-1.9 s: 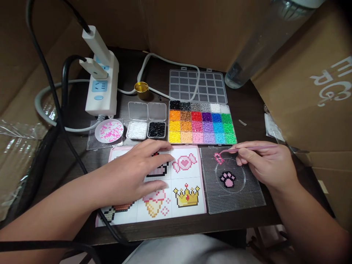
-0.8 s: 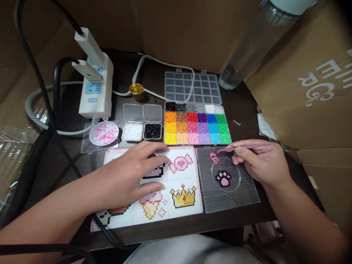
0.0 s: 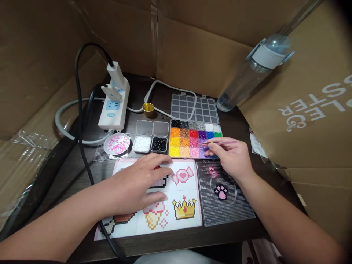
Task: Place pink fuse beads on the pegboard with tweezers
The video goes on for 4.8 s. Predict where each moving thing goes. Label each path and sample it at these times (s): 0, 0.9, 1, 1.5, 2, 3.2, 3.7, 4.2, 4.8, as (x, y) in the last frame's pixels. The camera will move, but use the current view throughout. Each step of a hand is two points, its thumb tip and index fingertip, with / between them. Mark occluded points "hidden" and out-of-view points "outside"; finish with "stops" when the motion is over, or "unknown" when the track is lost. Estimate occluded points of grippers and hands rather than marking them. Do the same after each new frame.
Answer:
pink tweezers: (217, 142) (216, 142) (216, 142) (216, 142) (218, 142) (217, 143) (234, 143) (218, 149) (218, 149)
right hand: (202, 142)/(203, 145) (202, 140)/(202, 143) (203, 141)/(202, 143) (203, 140)/(202, 144) (204, 141)/(204, 145) (204, 141)/(203, 144) (219, 139)/(218, 142) (206, 149)/(205, 151) (205, 149)/(205, 152)

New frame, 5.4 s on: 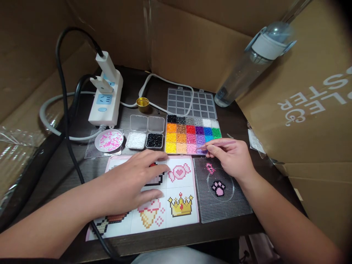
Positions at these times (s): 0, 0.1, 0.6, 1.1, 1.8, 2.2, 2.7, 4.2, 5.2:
pink tweezers: (215, 145) (215, 145) (215, 145) (228, 141) (238, 159) (236, 160) stops
right hand: (202, 145)/(201, 148) (202, 145)/(202, 148) (203, 146)/(202, 148) (211, 139)/(211, 143) (226, 157)/(223, 161) (224, 157)/(221, 161) stops

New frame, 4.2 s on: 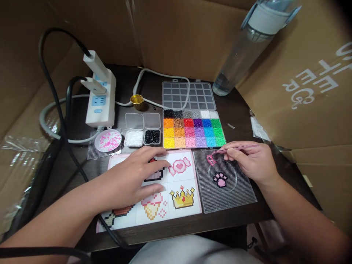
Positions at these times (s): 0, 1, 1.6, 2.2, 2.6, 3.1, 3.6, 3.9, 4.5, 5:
pink tweezers: (235, 149) (235, 150) (235, 149) (234, 149) (233, 148) (220, 126) (211, 129) (211, 129) (238, 150) (235, 150)
right hand: (220, 148)/(220, 152) (222, 149)/(221, 151) (224, 149)/(223, 156) (223, 147)/(223, 155) (220, 148)/(221, 154) (205, 126)/(204, 130) (197, 128)/(196, 132) (196, 127)/(197, 132) (225, 147)/(223, 150) (223, 148)/(219, 150)

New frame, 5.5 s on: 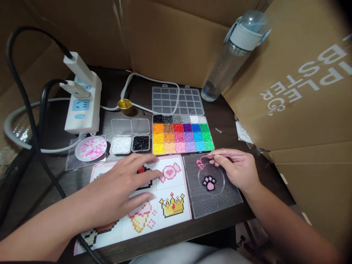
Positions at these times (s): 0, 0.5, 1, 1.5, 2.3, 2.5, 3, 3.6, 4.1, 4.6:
pink tweezers: (222, 155) (221, 156) (223, 155) (222, 155) (209, 134) (205, 134) (201, 135) (202, 135) (203, 134) (235, 137)
right hand: (211, 154)/(208, 155) (208, 154)/(208, 156) (209, 154)/(208, 156) (209, 154)/(208, 156) (194, 131)/(195, 135) (191, 131)/(191, 136) (187, 134)/(187, 136) (188, 133)/(189, 137) (189, 133)/(190, 137) (221, 136)/(218, 141)

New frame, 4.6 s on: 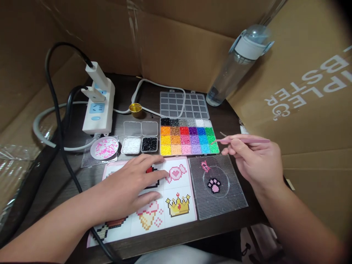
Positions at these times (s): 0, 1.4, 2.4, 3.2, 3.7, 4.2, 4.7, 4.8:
pink tweezers: (240, 140) (227, 157) (241, 149) (237, 144) (233, 147) (231, 146) stops
right hand: (226, 139)/(223, 143) (215, 155)/(213, 157) (230, 146)/(227, 147) (234, 143)/(227, 144) (229, 148)/(223, 147) (223, 146)/(220, 149) stops

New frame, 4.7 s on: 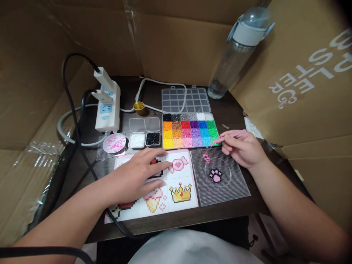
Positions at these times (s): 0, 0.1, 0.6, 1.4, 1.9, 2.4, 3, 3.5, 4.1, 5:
pink tweezers: (228, 136) (229, 135) (211, 124) (205, 129) (207, 128) (233, 126) (227, 146) stops
right hand: (222, 137)/(219, 140) (222, 136)/(220, 139) (198, 124)/(199, 128) (192, 129)/(192, 132) (194, 128)/(194, 131) (220, 127)/(222, 129) (220, 145)/(217, 148) (219, 145)/(215, 148) stops

